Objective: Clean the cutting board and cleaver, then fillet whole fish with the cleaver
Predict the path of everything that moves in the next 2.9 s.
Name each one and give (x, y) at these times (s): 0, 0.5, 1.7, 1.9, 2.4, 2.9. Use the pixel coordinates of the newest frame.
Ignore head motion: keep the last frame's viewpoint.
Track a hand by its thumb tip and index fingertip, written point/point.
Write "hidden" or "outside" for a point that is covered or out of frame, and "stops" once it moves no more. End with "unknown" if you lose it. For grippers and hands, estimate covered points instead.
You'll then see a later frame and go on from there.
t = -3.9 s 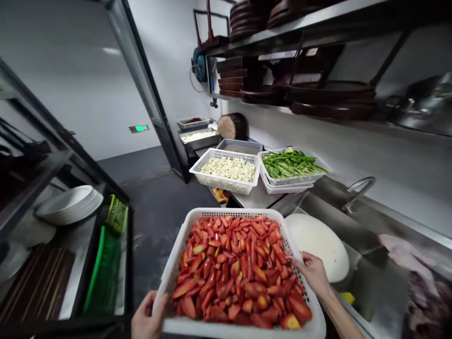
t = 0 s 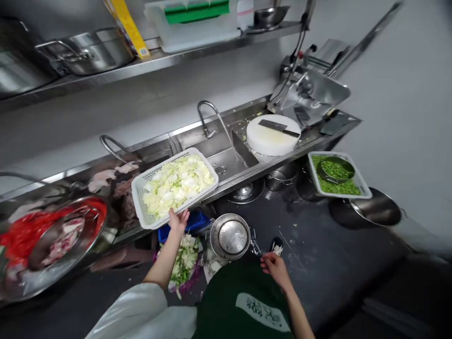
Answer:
white basket of chopped cabbage: (176, 186) (177, 187) (170, 148) (169, 142) stops
curved steel faucet: (204, 105) (204, 105) (204, 105) (204, 105) (205, 108) (203, 115)
left hand: (172, 209)/(175, 210) (171, 210)/(173, 210) (165, 165)/(165, 165) (163, 160)/(163, 161) (166, 165)/(166, 166) (216, 141)/(218, 137)
right hand: (260, 258)/(262, 259) (273, 199)/(273, 201) (195, 141)/(197, 146) (194, 138)/(195, 142) (215, 112)/(217, 111) (233, 140)/(232, 141)

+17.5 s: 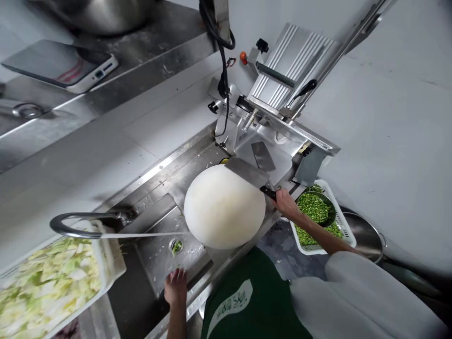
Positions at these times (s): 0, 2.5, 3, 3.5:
round white cutting board: (224, 206) (196, 209) (188, 215) (184, 218)
black-handled cleaver: (249, 174) (268, 156) stops
right hand: (269, 198)/(272, 198) (229, 194)/(232, 198) (213, 193)/(216, 187) (174, 201)/(179, 188)

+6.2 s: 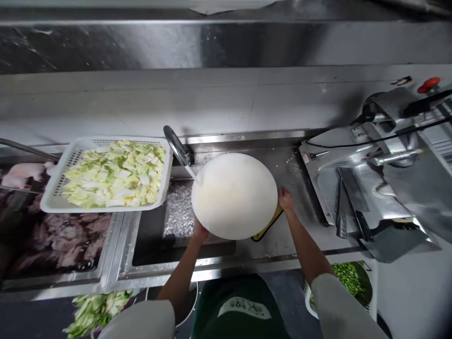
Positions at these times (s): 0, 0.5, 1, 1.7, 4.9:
round white cutting board: (234, 196) (231, 194) (254, 168) (288, 129) hidden
yellow cloth with black trim: (268, 224) (268, 224) (268, 224) (282, 197) hidden
left hand: (198, 211)/(207, 208) (201, 206)/(205, 202) (226, 155)/(217, 164) (287, 127)/(284, 97) unknown
right hand: (280, 189)/(277, 190) (268, 210)/(267, 204) (278, 193)/(282, 181) (309, 199)/(308, 196) unknown

